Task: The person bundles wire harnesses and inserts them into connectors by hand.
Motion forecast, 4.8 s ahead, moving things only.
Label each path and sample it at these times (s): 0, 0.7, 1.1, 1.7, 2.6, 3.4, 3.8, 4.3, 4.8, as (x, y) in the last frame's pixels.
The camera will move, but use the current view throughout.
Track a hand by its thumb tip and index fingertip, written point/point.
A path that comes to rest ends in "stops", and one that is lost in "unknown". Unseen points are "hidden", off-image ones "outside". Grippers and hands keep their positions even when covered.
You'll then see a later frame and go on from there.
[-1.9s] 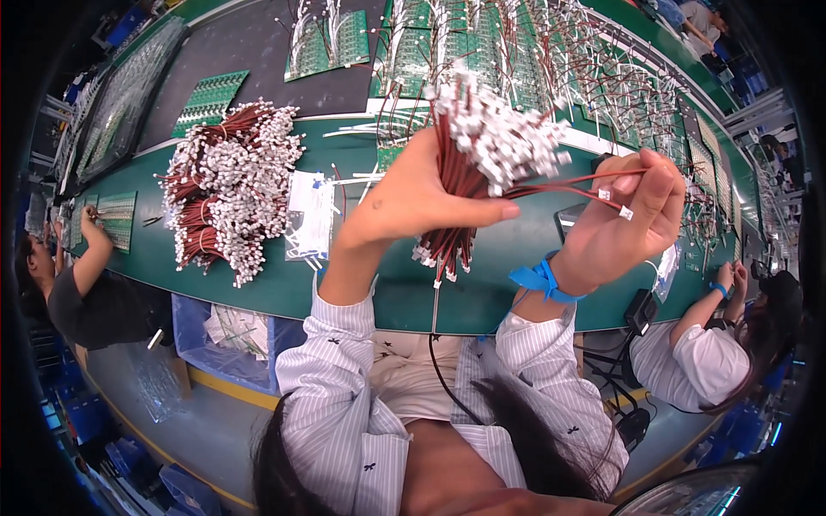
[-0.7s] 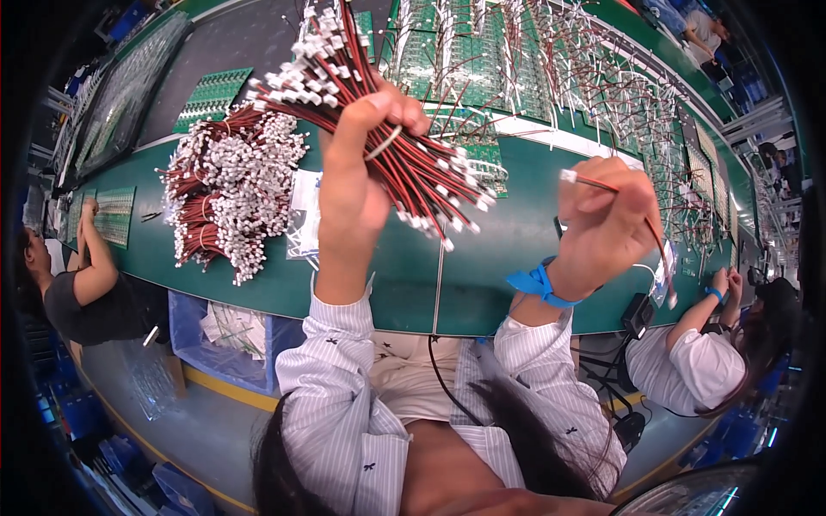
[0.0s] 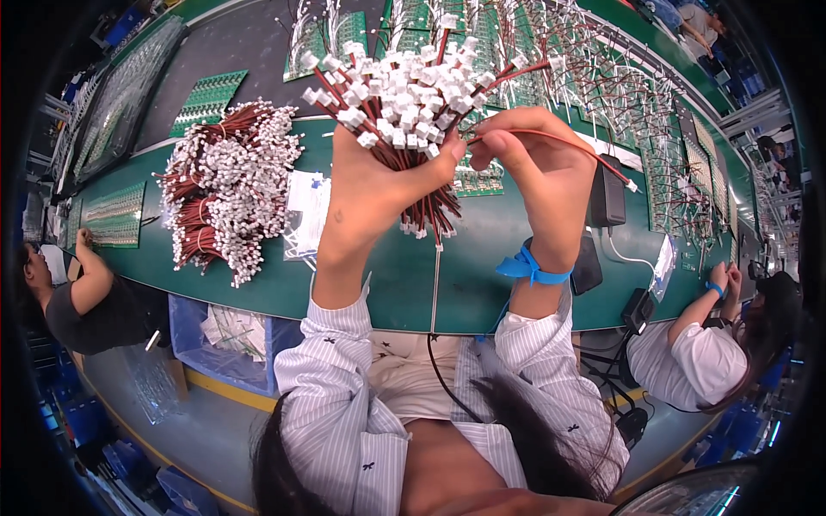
bundle of red-black wires with white connectors: (407, 144) (242, 159) (255, 159) (277, 153) (375, 147) (401, 151) (451, 172) (448, 169) (455, 180)
red-black wire with white connectors: (558, 137) (478, 204) (458, 178) (446, 183) (455, 186) hidden hidden hidden hidden
left hand: (458, 149)/(444, 122) (269, 117)/(254, 109) (290, 122)/(274, 112) (315, 122)/(301, 112) (411, 131)/(409, 118) (438, 141)/(435, 117) (502, 204)/(492, 142) (496, 186)/(489, 157) (496, 195)/(500, 158)
right hand: (488, 138)/(486, 133) (447, 221)/(443, 217) (441, 190)/(439, 183) (437, 189)/(441, 186) (433, 191)/(436, 189) (489, 197)/(490, 187) (580, 157)/(584, 130) (609, 178)/(597, 148) (546, 159)/(538, 147)

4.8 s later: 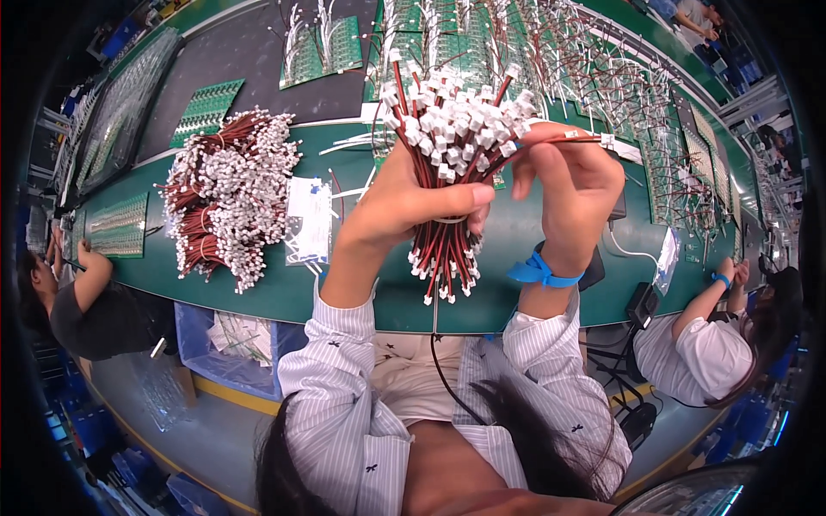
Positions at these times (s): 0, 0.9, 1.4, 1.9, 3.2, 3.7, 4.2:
bundle of red-black wires with white connectors: (448, 181) (448, 176) (445, 172) (451, 165) (371, 163) (390, 155) (421, 170)
red-black wire with white connectors: (529, 146) (508, 140) (498, 145) (553, 171) (499, 223) (508, 272) (564, 144)
left hand: (489, 193)/(492, 156) (482, 166)/(492, 150) (472, 142)/(492, 155) (479, 149)/(478, 142) (404, 141)/(406, 131) (408, 120)/(416, 122) (470, 153)/(461, 132)
right hand: (537, 155)/(528, 143) (529, 140)/(529, 137) (503, 144)/(495, 142) (601, 177)/(571, 163) (440, 219)/(452, 197) (460, 265)/(473, 237) (523, 137)/(512, 134)

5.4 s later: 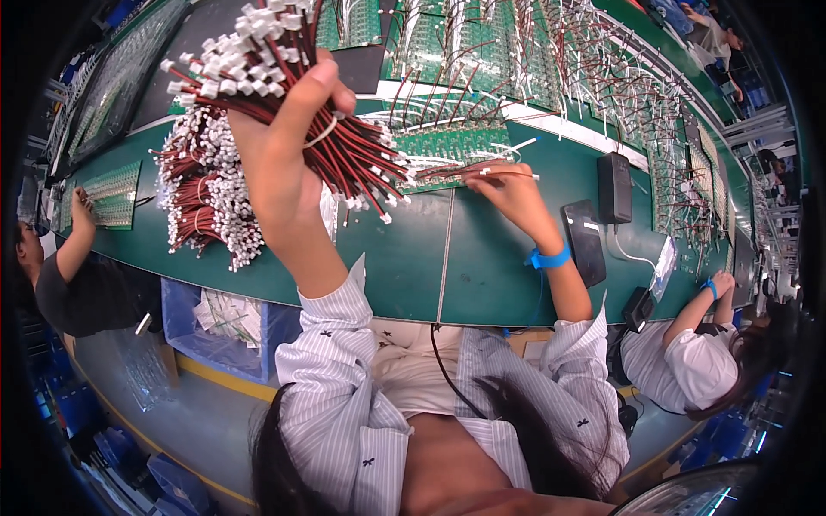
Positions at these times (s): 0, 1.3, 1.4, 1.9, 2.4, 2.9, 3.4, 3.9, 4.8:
bundle of red-black wires with white connectors: (297, 114) (334, 118) (352, 119) (449, 151) (468, 152) (472, 150) (460, 145) (435, 136) (423, 132)
red-black wire with white connectors: (497, 174) (462, 173) (470, 178) hidden hidden hidden hidden hidden hidden
red-black wire with white connectors: hidden hidden hidden hidden (620, 136) (616, 179) (613, 173) (593, 131) (582, 120)
left hand: (325, 66)/(310, 53) (364, 78)/(358, 64) (385, 86)/(379, 64) (499, 161)/(497, 125) (511, 147)/(502, 127) (519, 152)/(508, 128) (508, 139)/(497, 114) (490, 125)/(479, 106) (477, 120)/(461, 97)
right hand: (473, 184)/(468, 177) (458, 182)/(457, 178) (447, 189)/(447, 184) (557, 168)/(548, 149) (663, 155)/(631, 127) (532, 147)/(532, 138) (535, 144)/(534, 135) (534, 119)/(521, 110) (558, 108)/(534, 98)

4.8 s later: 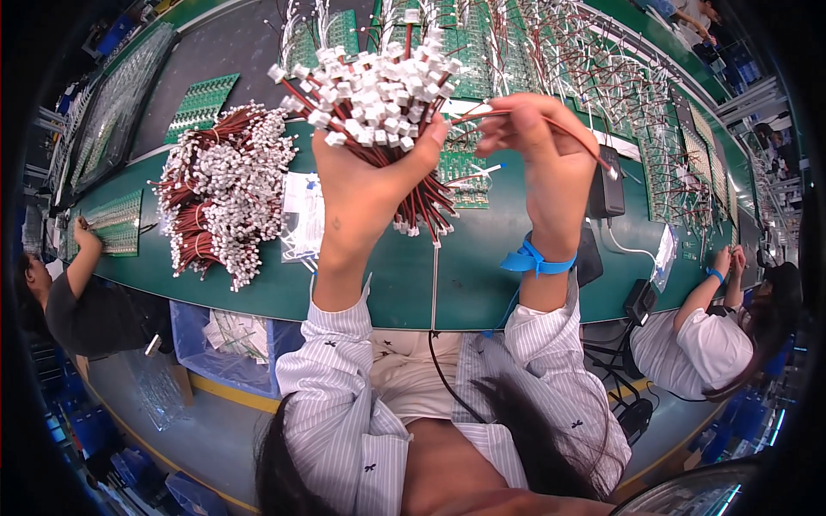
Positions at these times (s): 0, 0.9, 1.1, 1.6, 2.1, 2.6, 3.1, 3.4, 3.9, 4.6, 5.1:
bundle of red-black wires with white connectors: (390, 148) (323, 138) (327, 139) (331, 137) (339, 136) (334, 140) (380, 165) (446, 202) (445, 176) (391, 155) (389, 156)
red-black wire with white connectors: (542, 119) (478, 203) (473, 208) (475, 204) (472, 203) (474, 205) (456, 201) hidden hidden hidden hidden
red-black wire with white connectors: hidden hidden hidden hidden hidden hidden hidden (499, 199) (528, 187) (494, 215) (498, 218)
left hand: (442, 131)/(424, 110) (366, 95)/(354, 92) (368, 96)/(356, 93) (372, 98)/(358, 90) (380, 100)/(366, 90) (380, 99)/(365, 94) (426, 161)/(429, 121) (483, 227)/(491, 166) (490, 190)/(481, 158) (432, 135)/(430, 125) (423, 135)/(418, 138)
right hand: (523, 108)/(499, 102) (456, 201)/(456, 197) (451, 201)/(448, 194) (455, 201)/(452, 193) (449, 200)/(449, 195) (448, 199)/(448, 194) (486, 263)/(486, 251) (506, 202)/(522, 189) (587, 186)/(576, 174) (546, 367)/(544, 300) (445, 208)/(456, 187)

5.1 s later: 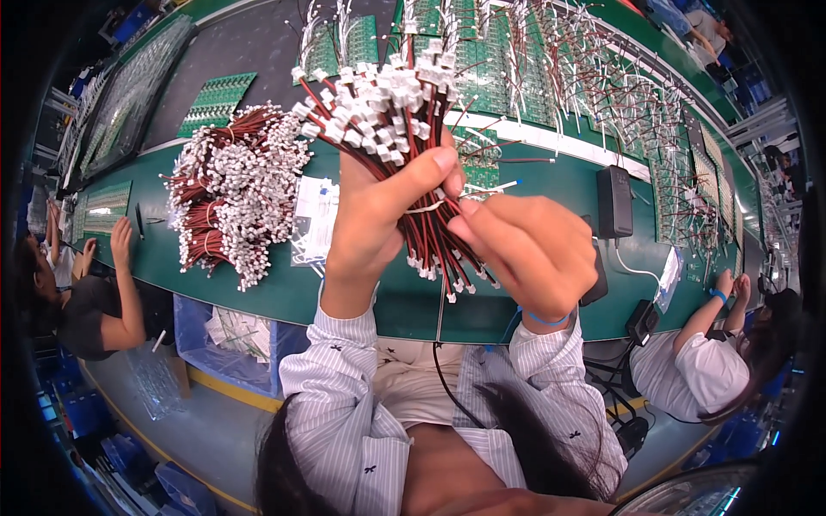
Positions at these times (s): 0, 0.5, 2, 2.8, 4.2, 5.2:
bundle of red-black wires with white connectors: (413, 170) (417, 175) (344, 149) (353, 147) (380, 150) (426, 168)
red-black wire with white connectors: (516, 239) (552, 190) (503, 209) (505, 220) (508, 220) (509, 215)
left hand: (449, 152)/(442, 154) (460, 157)/(453, 133) (374, 107)/(372, 99) (385, 110)/(380, 102) (415, 119)/(405, 106) (466, 153)/(458, 135)
right hand: (465, 225)/(478, 206) (475, 192)/(484, 174) (478, 209)/(483, 206) (478, 213)/(478, 209) (475, 209)/(475, 205) (548, 218)/(543, 197)

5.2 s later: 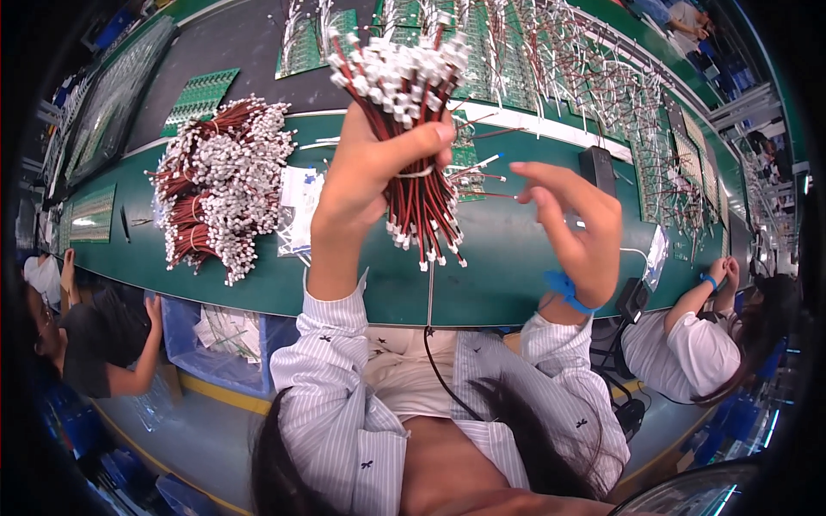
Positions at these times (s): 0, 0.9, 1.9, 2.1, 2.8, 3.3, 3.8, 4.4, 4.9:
bundle of red-black wires with white connectors: (410, 144) (462, 171) (457, 169) (453, 161) (401, 147) (431, 184) (410, 170) (357, 156) (418, 165)
red-black wire with white connectors: hidden (497, 159) (543, 165) (558, 160) (456, 296) (549, 216) (522, 276) (432, 285) (536, 195)
left hand: (449, 128)/(441, 112) (506, 186)/(501, 136) (499, 171)/(493, 145) (493, 154)/(482, 130) (436, 130)/(441, 124) (475, 204)/(468, 188) (460, 176)/(442, 167) (393, 144)/(395, 150) (456, 177)/(455, 153)
right hand: (533, 192)/(527, 172) (502, 163)/(512, 155) (610, 160)/(601, 146) (644, 176)/(624, 149) (423, 310)/(451, 267) (612, 212)/(532, 227) (599, 347)/(520, 303) (452, 357)/(451, 297) (634, 193)/(559, 206)

